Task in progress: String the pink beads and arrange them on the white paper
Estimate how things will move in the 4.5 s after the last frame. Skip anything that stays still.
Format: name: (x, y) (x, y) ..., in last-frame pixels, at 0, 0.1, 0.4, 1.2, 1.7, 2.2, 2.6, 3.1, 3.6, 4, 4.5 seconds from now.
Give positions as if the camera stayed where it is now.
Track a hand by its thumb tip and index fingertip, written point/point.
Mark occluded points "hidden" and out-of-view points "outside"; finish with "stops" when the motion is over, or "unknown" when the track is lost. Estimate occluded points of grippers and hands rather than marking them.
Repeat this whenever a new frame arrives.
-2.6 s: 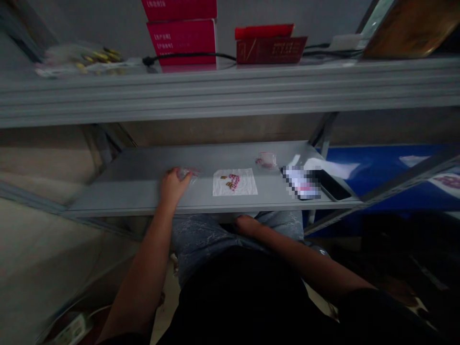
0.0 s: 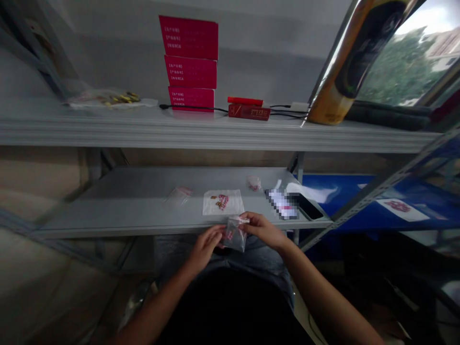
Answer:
small clear zip bag: (235, 234) (232, 240) (227, 242) (229, 242) (227, 252) (226, 247) (228, 247) (229, 252) (228, 248) (231, 243) (227, 240)
left hand: (222, 235)/(226, 230) (225, 239)/(228, 237) (223, 240)/(226, 236) (225, 242)/(225, 249) (227, 242)/(226, 254) (230, 245)/(226, 257) (230, 245)/(228, 254) (232, 250)/(228, 260) (226, 245)/(222, 253) (234, 257)/(232, 229) (230, 243)/(231, 234)
right hand: (240, 228)/(239, 225) (233, 236)/(233, 233) (230, 237)/(228, 238) (229, 242)/(229, 245) (226, 248)/(226, 255) (228, 249)/(228, 252) (228, 244)/(229, 251) (229, 256)/(231, 261) (232, 246)/(235, 251) (232, 244)/(235, 250) (235, 239)/(235, 241)

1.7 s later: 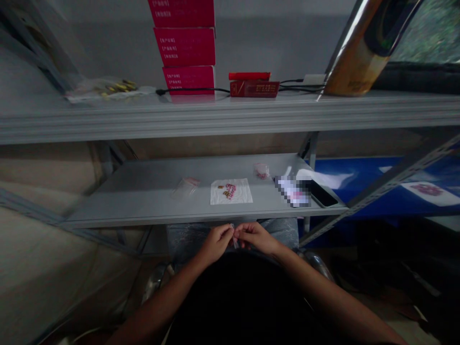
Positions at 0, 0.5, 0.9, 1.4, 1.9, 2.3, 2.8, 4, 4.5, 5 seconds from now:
small clear zip bag: (235, 239) (234, 236) (236, 233) (238, 239) (237, 234) (240, 230) (235, 226) (223, 184) (230, 185) (235, 180)
left hand: (235, 229)/(235, 241) (238, 232)/(235, 243) (238, 233)/(237, 240) (240, 237)/(236, 246) (234, 232)/(230, 240) (242, 244)/(239, 217) (237, 230)/(238, 222) (219, 195)/(219, 188) (219, 193)/(220, 187) (217, 189)/(222, 185)
right hand: (234, 235)/(234, 241) (236, 236)/(236, 239) (235, 231)/(237, 238) (237, 243)/(239, 247) (240, 233)/(243, 237) (240, 231)/(243, 237) (242, 226)/(242, 228) (226, 199)/(227, 177) (221, 202)/(224, 182) (221, 202)/(224, 182)

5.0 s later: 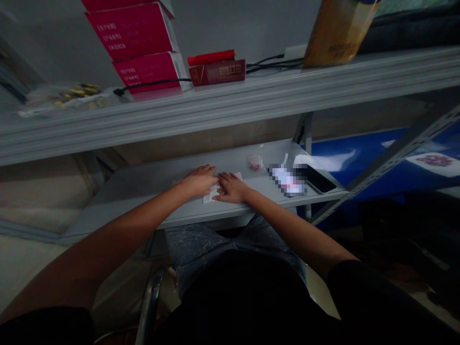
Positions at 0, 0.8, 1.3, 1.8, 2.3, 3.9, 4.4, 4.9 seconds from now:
small clear zip bag: (215, 181) (167, 187) (176, 190) stops
small clear zip bag: hidden hidden hidden hidden (256, 164) (260, 155) (231, 225) (232, 230)
left hand: (209, 188)/(214, 183) (174, 179)/(172, 181) (187, 193)/(177, 186) (187, 192)/(178, 185) (187, 191)/(169, 180) (217, 225)/(221, 225) (222, 227)/(225, 232) (231, 229)/(229, 239)
right hand: (215, 200)/(216, 179) (214, 199)/(216, 179) (215, 199)/(214, 178) (233, 164)/(233, 157) (251, 156)/(252, 157) (257, 152)/(261, 153) (237, 225)/(237, 222) (225, 241)/(231, 238)

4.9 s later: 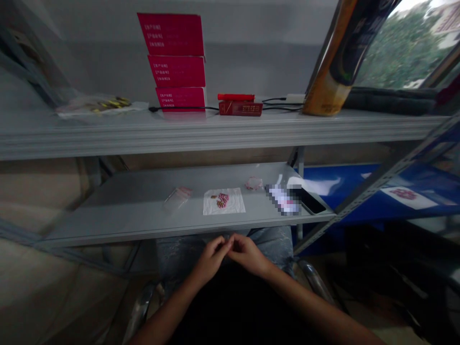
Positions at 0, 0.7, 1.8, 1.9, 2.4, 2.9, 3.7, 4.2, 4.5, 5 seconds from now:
small clear zip bag: (231, 243) (233, 247) (230, 250) (231, 251) (230, 251) (230, 252) (232, 245) (230, 242) (228, 246) (225, 252)
left hand: (231, 243)/(228, 253) (234, 247)/(230, 251) (230, 248)/(229, 256) (231, 248)/(230, 257) (232, 245)/(230, 255) (232, 250)/(230, 258) (238, 261)/(234, 230) (230, 242)/(232, 232) (229, 240)/(234, 238) (229, 240)/(231, 236)
right hand: (224, 254)/(230, 252) (231, 249)/(234, 245) (231, 250)/(231, 254) (230, 251)/(232, 256) (232, 250)/(231, 256) (231, 252)/(234, 259) (235, 243)/(238, 251) (237, 239)/(236, 238) (235, 242)/(236, 250) (235, 242)/(235, 246)

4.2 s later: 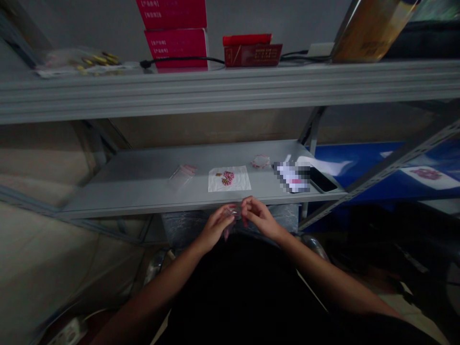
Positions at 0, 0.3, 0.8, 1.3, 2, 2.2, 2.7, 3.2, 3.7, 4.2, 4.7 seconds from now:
small clear zip bag: (235, 216) (233, 219) (230, 225) (221, 177) (228, 174) (231, 170) (231, 168) (209, 171) (192, 172) (183, 173) (183, 173)
left hand: (234, 216)/(237, 208) (234, 215)/(238, 213) (234, 214)/(236, 211) (216, 184)/(215, 179) (216, 181)/(216, 178) (215, 178)/(215, 177) (214, 173)/(216, 168) unknown
right hand: (242, 213)/(241, 212) (239, 216)/(240, 224) (239, 216)/(239, 220) (236, 186)/(235, 177) (219, 188)/(223, 168) (219, 188)/(223, 168) (219, 188)/(222, 168) (219, 187)/(222, 169) (220, 187)/(220, 170) (243, 158)/(240, 154) (265, 157)/(265, 159)

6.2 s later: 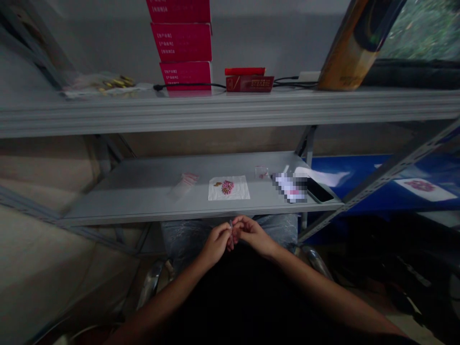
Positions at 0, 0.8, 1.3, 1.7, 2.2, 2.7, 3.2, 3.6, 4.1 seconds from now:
small clear zip bag: (233, 231) (235, 235) (234, 232) (234, 227) (233, 226) (227, 235) (224, 222) (215, 187) (217, 186)
left hand: (234, 230)/(234, 239) (236, 229)/(234, 240) (235, 228)/(235, 237) (228, 227)/(228, 232) (236, 233)/(235, 216) (231, 222)/(237, 224) (227, 218)/(229, 215) (218, 193)/(219, 187) (216, 191)/(216, 184)
right hand: (233, 234)/(233, 226) (233, 236)/(235, 239) (235, 232)/(236, 236) (238, 227)/(240, 231) (238, 224)/(240, 232) (238, 228)/(237, 235) (238, 230)/(237, 215) (228, 203)/(227, 176) (220, 199)/(221, 178)

